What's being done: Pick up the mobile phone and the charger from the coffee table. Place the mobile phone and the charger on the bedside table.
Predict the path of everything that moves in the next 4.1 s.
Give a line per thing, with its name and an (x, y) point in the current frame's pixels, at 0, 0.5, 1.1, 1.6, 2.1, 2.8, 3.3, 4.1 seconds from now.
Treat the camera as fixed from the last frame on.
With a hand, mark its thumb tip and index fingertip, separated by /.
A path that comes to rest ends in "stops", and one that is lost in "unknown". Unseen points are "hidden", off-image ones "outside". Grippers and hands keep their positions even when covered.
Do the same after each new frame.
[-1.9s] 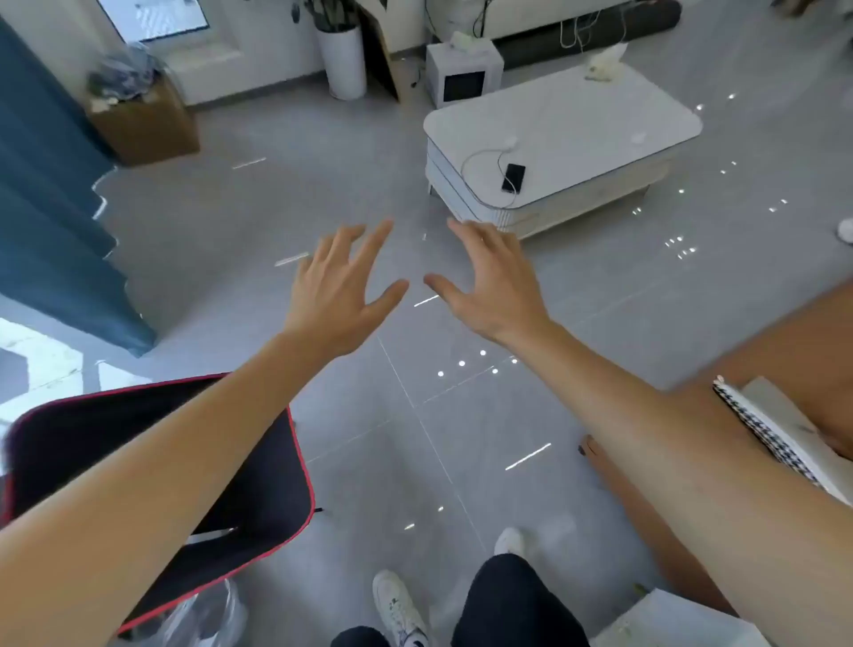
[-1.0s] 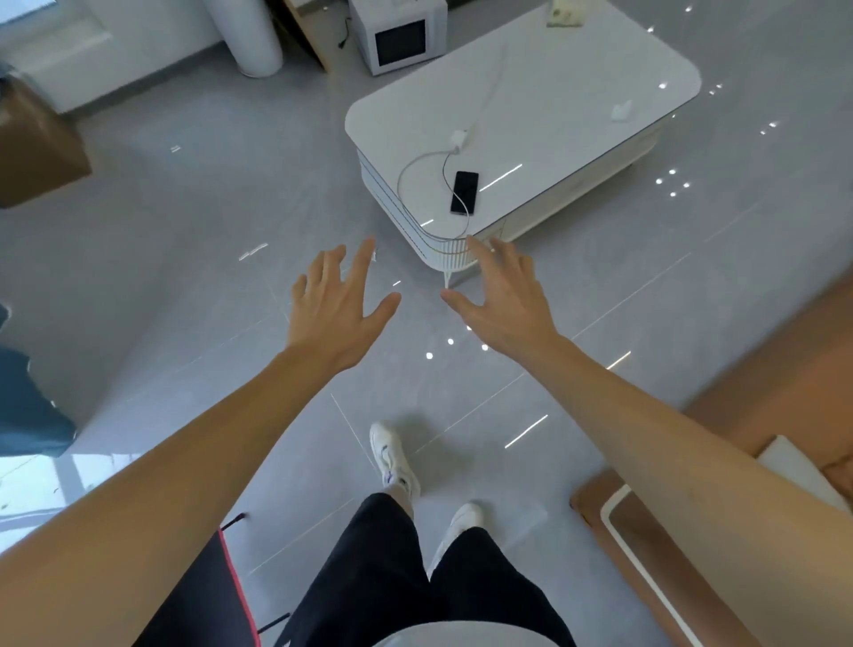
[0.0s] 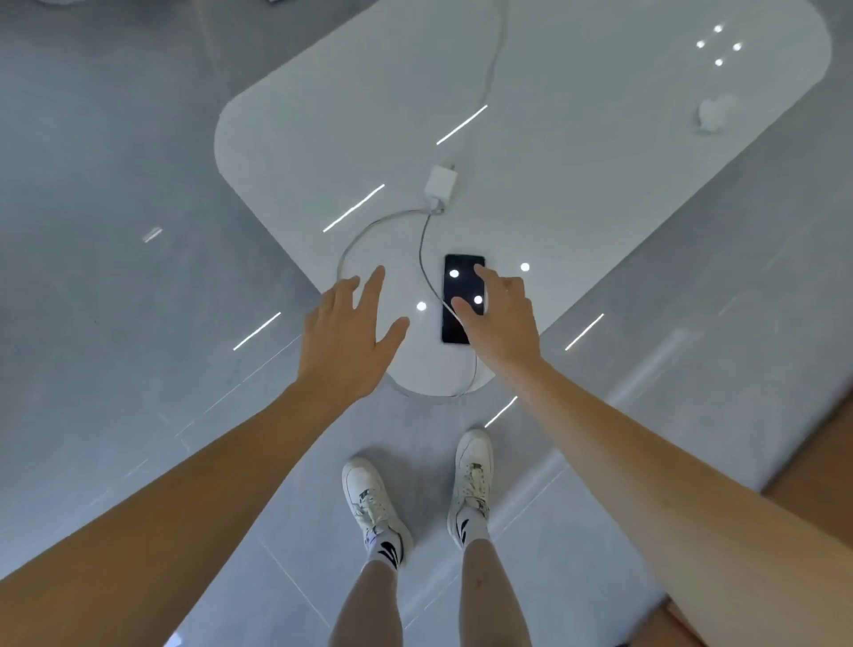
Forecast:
black smartphone: (462, 297) (462, 297) (475, 299) (477, 299) (478, 299) (452, 285) (203, 404) hidden
white charger with cable: (441, 185) (441, 185) (438, 184) (439, 183) (441, 179) (352, 202) outside hidden
left hand: (398, 317)/(372, 269) (433, 244)/(405, 211) (409, 235)/(403, 227) (449, 231)/(418, 180) (438, 198)/(418, 179) (358, 224)/(331, 212) outside unknown
right hand: (460, 296)/(480, 264) (440, 274)/(459, 253) (454, 271)/(469, 264) (457, 264)/(471, 260) (454, 263)/(471, 258) (401, 234)/(425, 228) outside/(24, 324) unknown

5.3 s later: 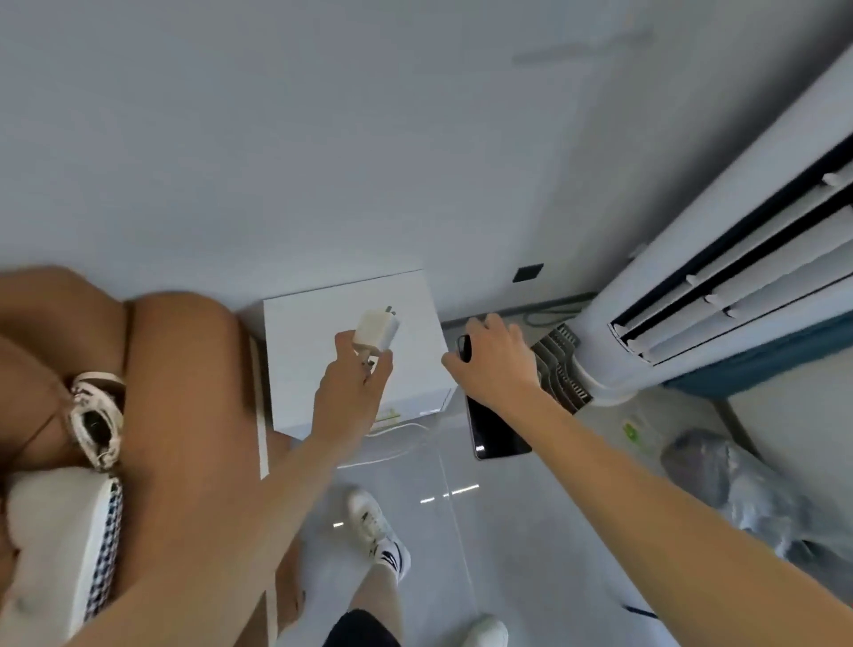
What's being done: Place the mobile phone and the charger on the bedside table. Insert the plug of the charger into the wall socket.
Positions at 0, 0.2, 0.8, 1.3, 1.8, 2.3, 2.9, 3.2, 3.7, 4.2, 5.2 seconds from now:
black smartphone: (492, 399) (435, 354) (385, 323) (369, 319) stops
white charger with cable: (376, 331) (337, 319) (336, 335) (332, 327) (331, 326) (351, 325) (416, 318) (411, 316) (408, 311) (408, 311) (500, 300)
left hand: (384, 352)/(362, 343) (345, 335)/(326, 328) (343, 346)/(327, 341) (337, 334)/(325, 334) (336, 332)/(324, 333) (358, 332)/(345, 330) (423, 326)/(408, 321) (394, 337)/(395, 328) (398, 333)/(399, 340) (398, 340)/(399, 337) (434, 321)/(436, 326)
right hand: (453, 352)/(470, 344) (398, 312)/(414, 307) (361, 302)/(373, 299) (350, 300)/(360, 287) (346, 297)/(360, 288) (380, 305)/(384, 295) (419, 315)/(420, 319) (413, 310)/(418, 307) (417, 306)/(422, 310) (409, 311)/(422, 313) (492, 305)/(497, 302)

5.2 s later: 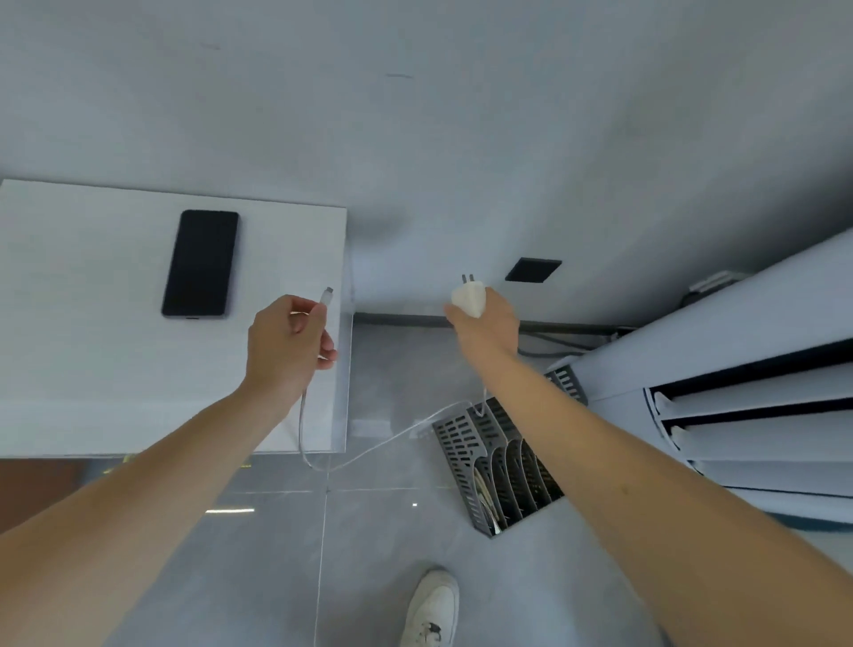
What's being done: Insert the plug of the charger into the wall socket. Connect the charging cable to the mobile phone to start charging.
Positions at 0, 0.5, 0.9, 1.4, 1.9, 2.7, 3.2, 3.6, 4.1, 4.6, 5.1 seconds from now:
white charger with cable: (469, 299) (534, 298) (532, 291) (531, 285) (532, 284) (532, 279) (532, 277) (530, 280) (513, 318) (485, 340) (476, 341)
left hand: (317, 305)/(322, 316) (397, 274)/(393, 286) (427, 271)/(425, 281) (424, 271)/(423, 280) (424, 269)/(424, 276) (426, 268)/(426, 276) (426, 268)/(426, 276) (420, 265)/(417, 274) (392, 266)/(393, 272) (304, 285)/(310, 294) (213, 252)/(188, 247)
right hand: (452, 305)/(465, 302) (522, 303)/(523, 309) (521, 292)/(533, 294) (520, 286)/(533, 288) (522, 283)/(535, 285) (521, 275)/(533, 281) (519, 274)/(532, 278) (516, 279)/(536, 286) (445, 271)/(455, 264) (313, 260)/(312, 275) (296, 266)/(291, 284)

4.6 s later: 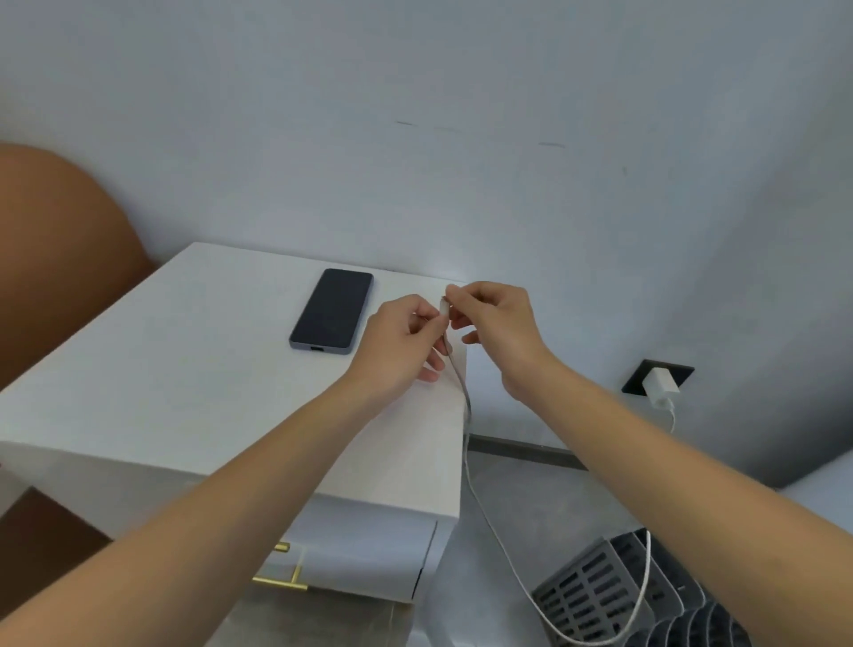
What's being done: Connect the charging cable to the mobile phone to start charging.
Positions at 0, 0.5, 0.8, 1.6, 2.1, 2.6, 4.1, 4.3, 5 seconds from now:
black smartphone: (332, 310) (340, 309) (341, 310) (386, 292) (386, 292) (387, 298) (395, 322) stops
left hand: (442, 313)/(444, 327) (354, 285)/(330, 283) (379, 311)/(325, 289) (410, 262)/(357, 268) (405, 259)/(352, 267) (408, 270)/(351, 272) (362, 292)/(337, 281) (334, 325)/(322, 319) (326, 340)/(314, 348)
right hand: (454, 291)/(447, 311) (433, 300)/(425, 316) (426, 326)/(414, 326) (411, 345)/(413, 350) (414, 340)/(415, 344) (413, 349)/(411, 349) (438, 347)/(444, 354) (452, 345)/(457, 351) (463, 347)/(465, 355)

